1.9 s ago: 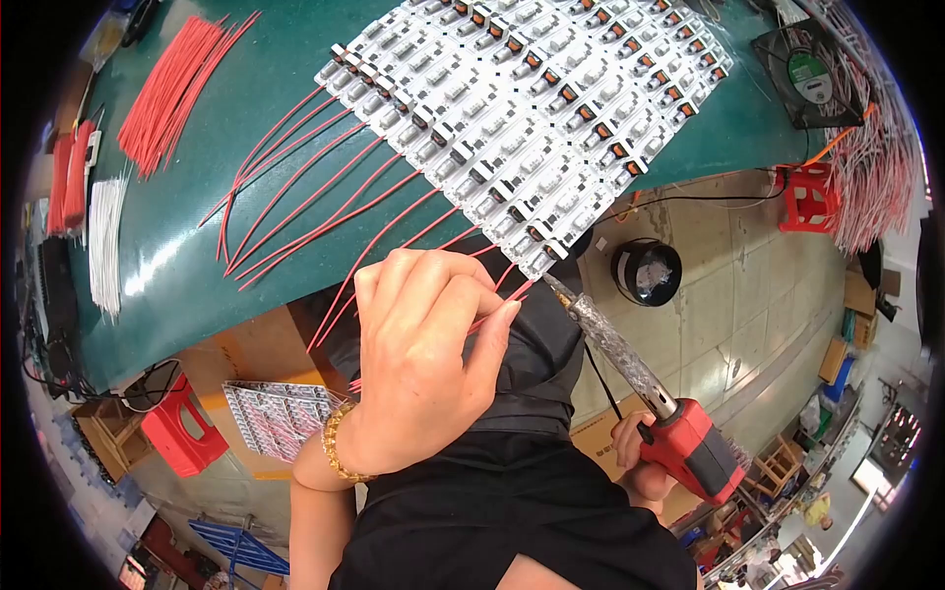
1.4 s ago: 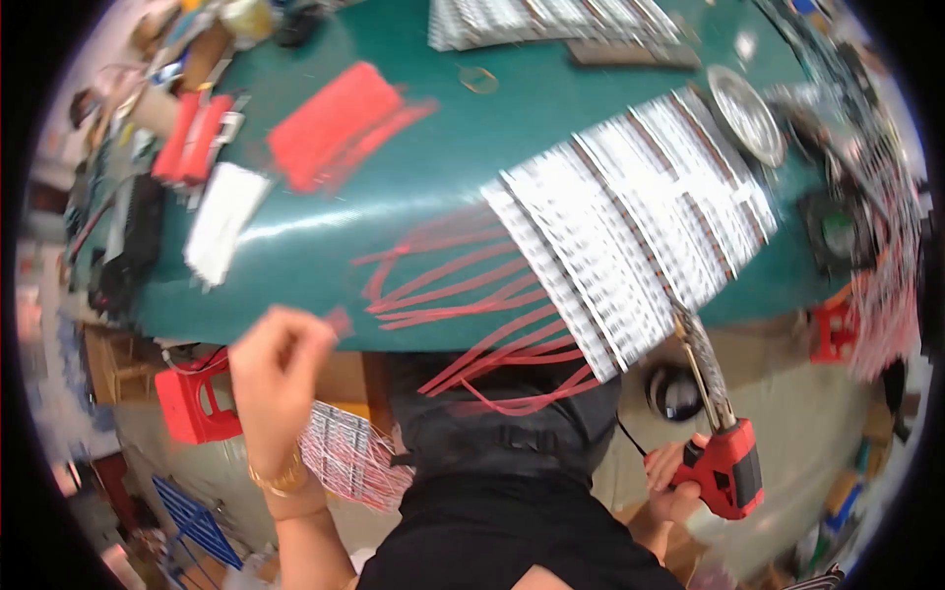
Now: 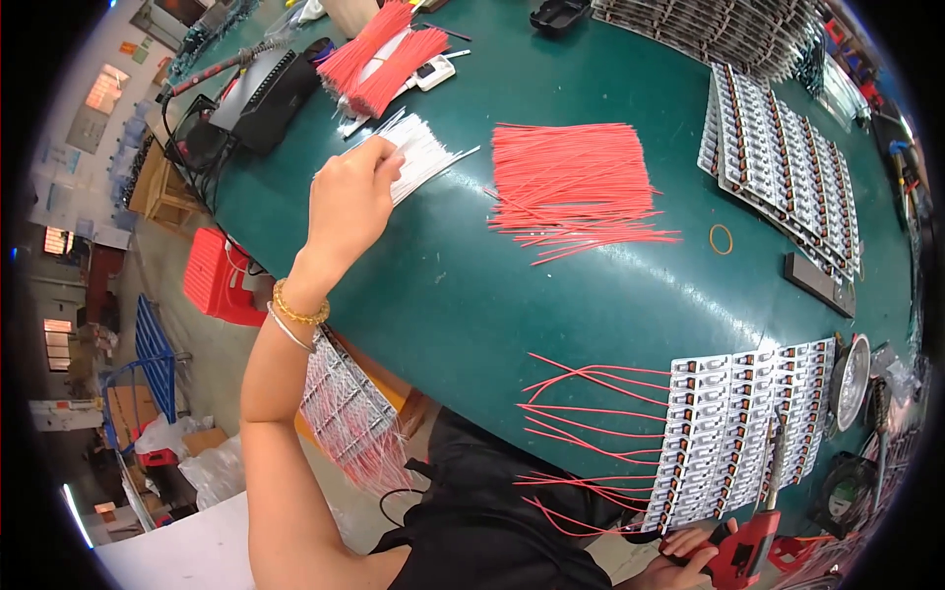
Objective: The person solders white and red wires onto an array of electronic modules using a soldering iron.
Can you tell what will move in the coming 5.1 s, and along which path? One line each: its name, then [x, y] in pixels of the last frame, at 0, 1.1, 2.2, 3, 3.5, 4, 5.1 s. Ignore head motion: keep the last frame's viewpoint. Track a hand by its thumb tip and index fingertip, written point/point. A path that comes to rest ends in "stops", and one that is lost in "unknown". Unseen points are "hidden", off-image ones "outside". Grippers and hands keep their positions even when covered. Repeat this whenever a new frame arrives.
red soldering gun: [750, 534] [731, 562] [713, 529] [707, 540] [687, 551] [694, 554] [681, 552]
bunch of white wires: [381, 145] [451, 232] [605, 349] [608, 349] [608, 364] [606, 367] [608, 381]
left hand: [396, 160]/[391, 158] [480, 229]/[463, 230] [636, 351]/[631, 351] [639, 358]/[634, 350] [640, 370]/[635, 367] [640, 374]/[635, 370] [638, 389]/[638, 385]
right hand: [713, 547]/[742, 521] [702, 580]/[726, 538] [681, 588]/[686, 523] outside/[684, 527] outside/[667, 537] outside/[675, 541] outside/[656, 542]

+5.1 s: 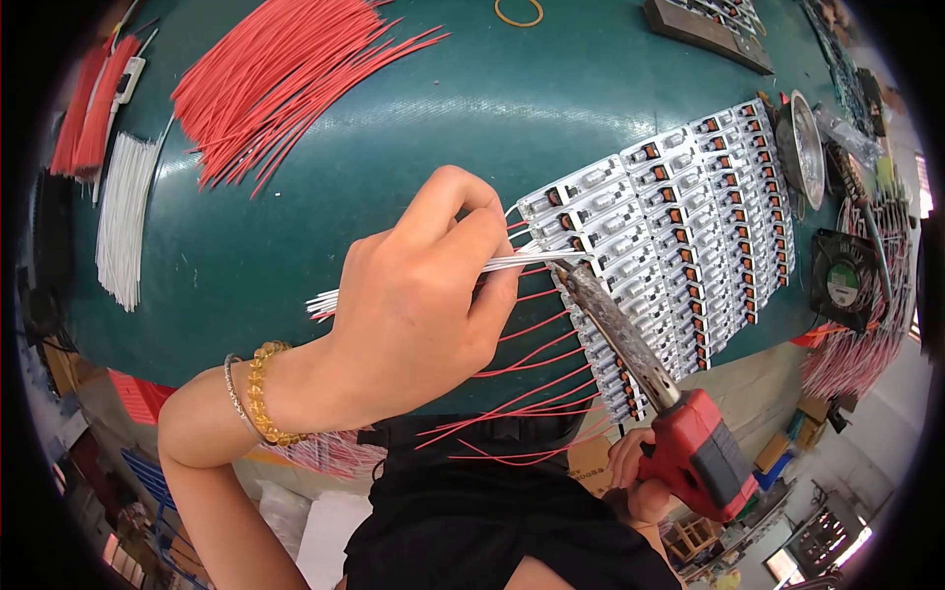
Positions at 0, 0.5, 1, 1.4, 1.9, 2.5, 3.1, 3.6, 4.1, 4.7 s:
red soldering gun: [679, 425] [683, 434] [704, 446] [672, 433] [695, 452] [687, 457] [669, 451] [677, 457] [671, 463] [674, 464]
bunch of white wires: [443, 276] [444, 275] [449, 289] [445, 294] [442, 294] [466, 314] [458, 322] [457, 322] [474, 338] [471, 337]
left hand: [496, 263]/[490, 262] [492, 262]/[485, 260] [508, 283]/[505, 283] [504, 285]/[495, 278] [504, 282]/[493, 279] [526, 301]/[511, 299] [521, 309]/[511, 305] [515, 307]/[511, 301] [521, 318]/[515, 317] [524, 317]/[515, 317]
right hand: [653, 511]/[644, 418] [642, 511]/[638, 414] [681, 515]/[665, 419] [634, 467]/[625, 482] [667, 522]/[663, 425] [648, 517]/[644, 441] [621, 490]/[622, 498] [627, 523]/[629, 467] [650, 531]/[636, 469] [635, 513]/[634, 491]

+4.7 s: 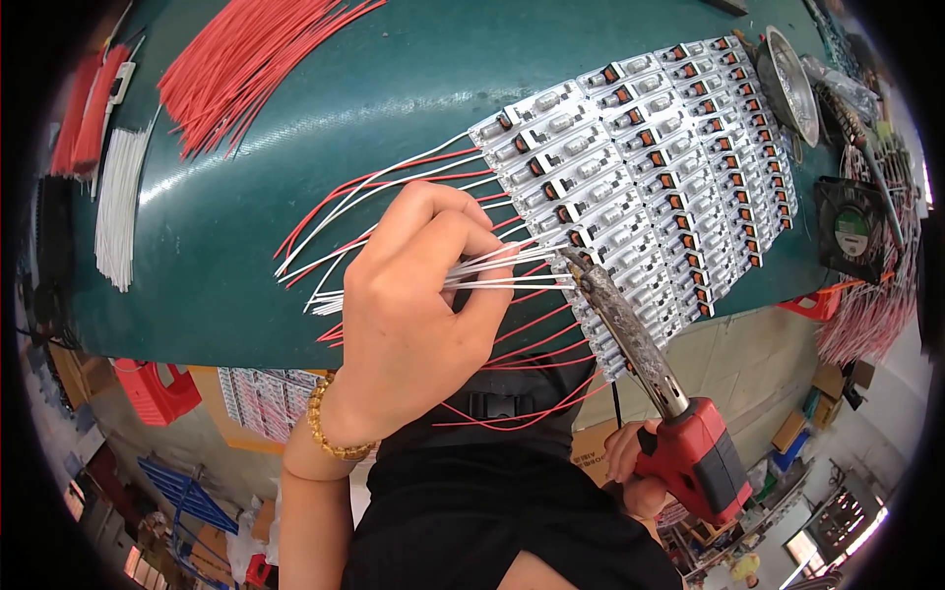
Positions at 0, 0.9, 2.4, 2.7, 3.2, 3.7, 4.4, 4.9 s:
red soldering gun: [684, 431] [687, 441] [681, 441] [685, 449] [667, 444] [676, 449] [665, 454] [661, 457]
bunch of white wires: [437, 280] [449, 297] [458, 319] [464, 328] [472, 325] [472, 325] [478, 352] [478, 351]
left hand: [494, 258]/[481, 255] [502, 285]/[501, 279] [518, 301]/[512, 301] [525, 308]/[518, 305] [533, 312]/[521, 313] [534, 313]/[519, 313] [544, 328]/[532, 331] [542, 328]/[532, 334]
right hand: [643, 487]/[641, 463] [655, 525]/[630, 427] [629, 514]/[631, 421] [652, 521]/[634, 424] [607, 467]/[615, 460] [639, 508]/[643, 422] [638, 492]/[632, 446] [607, 481]/[610, 487]

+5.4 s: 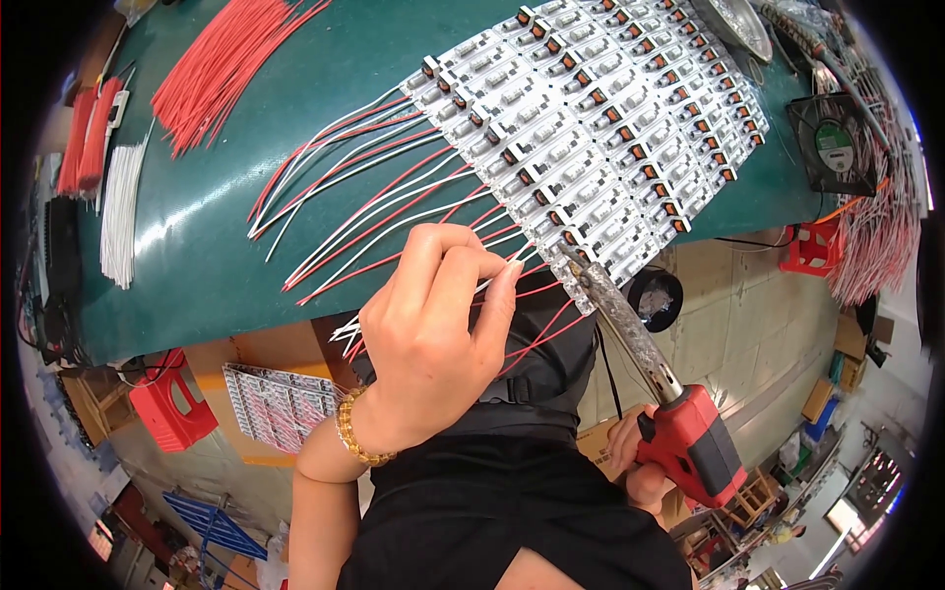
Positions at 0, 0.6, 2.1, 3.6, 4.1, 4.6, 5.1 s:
red soldering gun: [681, 416] [679, 423] [680, 435] [726, 368] [714, 435] [674, 438] [700, 442]
bunch of white wires: [445, 300] [452, 304] [462, 322] hidden hidden hidden hidden
single white wire: hidden hidden hidden [137, 177] [491, 339] stops
right hand: [631, 445]/[623, 447] [638, 487]/[641, 427] [639, 485]/[626, 466] [699, 428]/[699, 349] [693, 498]/[680, 400] [640, 500]/[628, 473] [668, 499]/[651, 440]

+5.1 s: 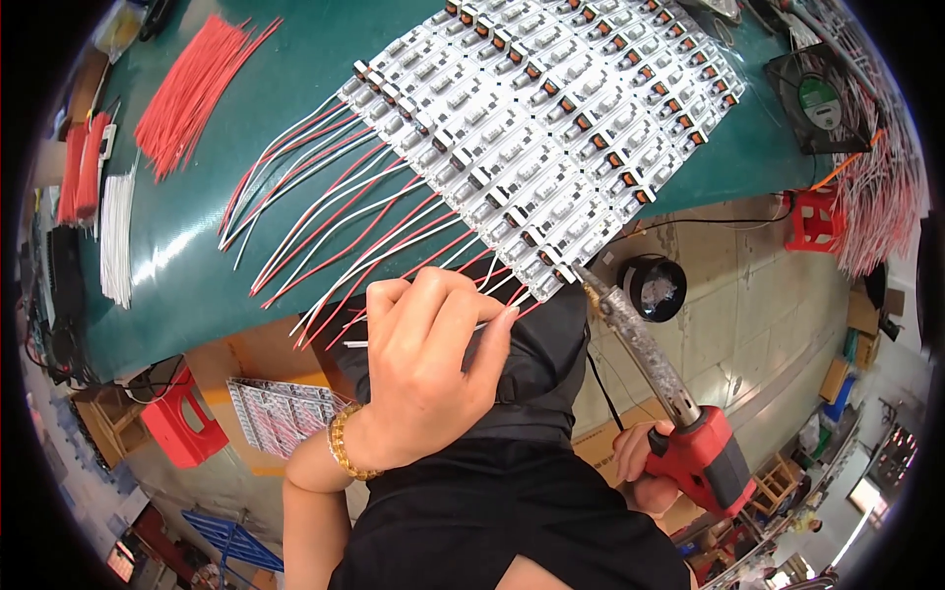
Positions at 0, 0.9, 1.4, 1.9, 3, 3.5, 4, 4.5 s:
red soldering gun: [694, 437] [716, 407] [707, 413] [757, 339] [759, 320] [755, 385] [708, 398] [723, 393]
bunch of white wires: hidden hidden hidden hidden [105, 222] [515, 236] stops
left hand: [502, 315]/[496, 312] [576, 246]/[579, 236] [583, 248]/[591, 230] [536, 230]/[526, 201] [113, 199]/[115, 206] [559, 224]/[550, 218] stops
right hand: [658, 500]/[640, 436] [693, 481]/[676, 376] [660, 458]/[652, 444] [731, 399]/[724, 315] [737, 370]/[732, 296] [730, 457]/[709, 361] [649, 430]/[651, 434] [711, 467]/[682, 382]

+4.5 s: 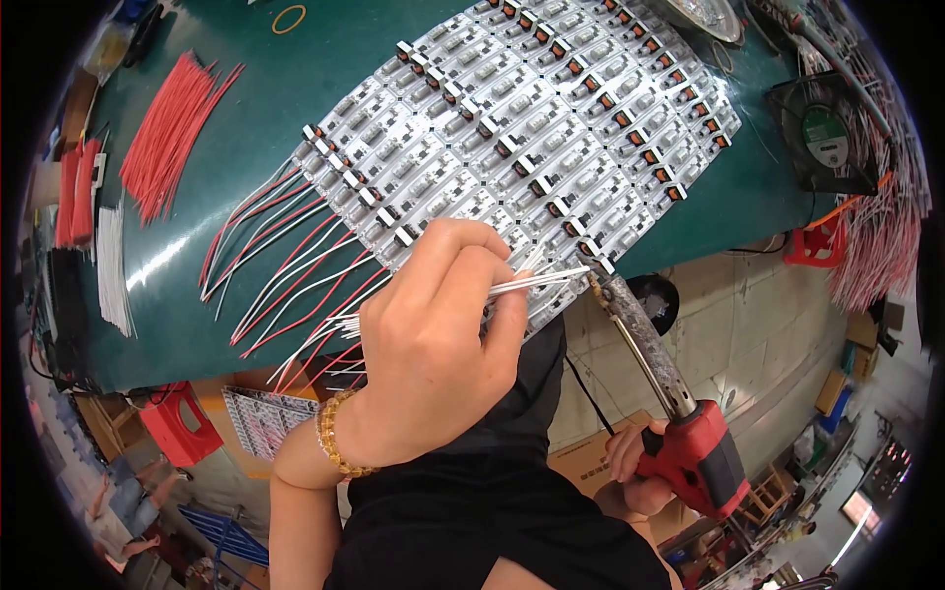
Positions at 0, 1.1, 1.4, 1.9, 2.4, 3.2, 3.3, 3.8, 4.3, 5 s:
red soldering gun: [688, 431] [684, 410] [695, 417] [713, 408] [722, 359] [698, 251] [701, 250] [696, 256] [694, 272] [695, 343]
bunch of white wires: [464, 298] [467, 286] [466, 288] [456, 288] [203, 305] [227, 308] [225, 306] [217, 312] [138, 394] [175, 321]
left hand: [508, 282]/[498, 280] [513, 260]/[494, 264] [519, 263]/[499, 262] [507, 264]/[488, 264] [211, 269]/[211, 282] [237, 266]/[225, 268] [235, 266]/[223, 268] [216, 276]/[215, 274] [126, 395]/[133, 388] [182, 312]/[182, 316]
right hand: [668, 503]/[648, 416] [662, 488]/[647, 408] [663, 491]/[658, 404] [683, 486]/[672, 387] [675, 424]/[684, 328] [638, 283]/[661, 234] [641, 280]/[666, 232] [627, 291]/[652, 234] [632, 303]/[652, 244] [627, 379]/[647, 304]

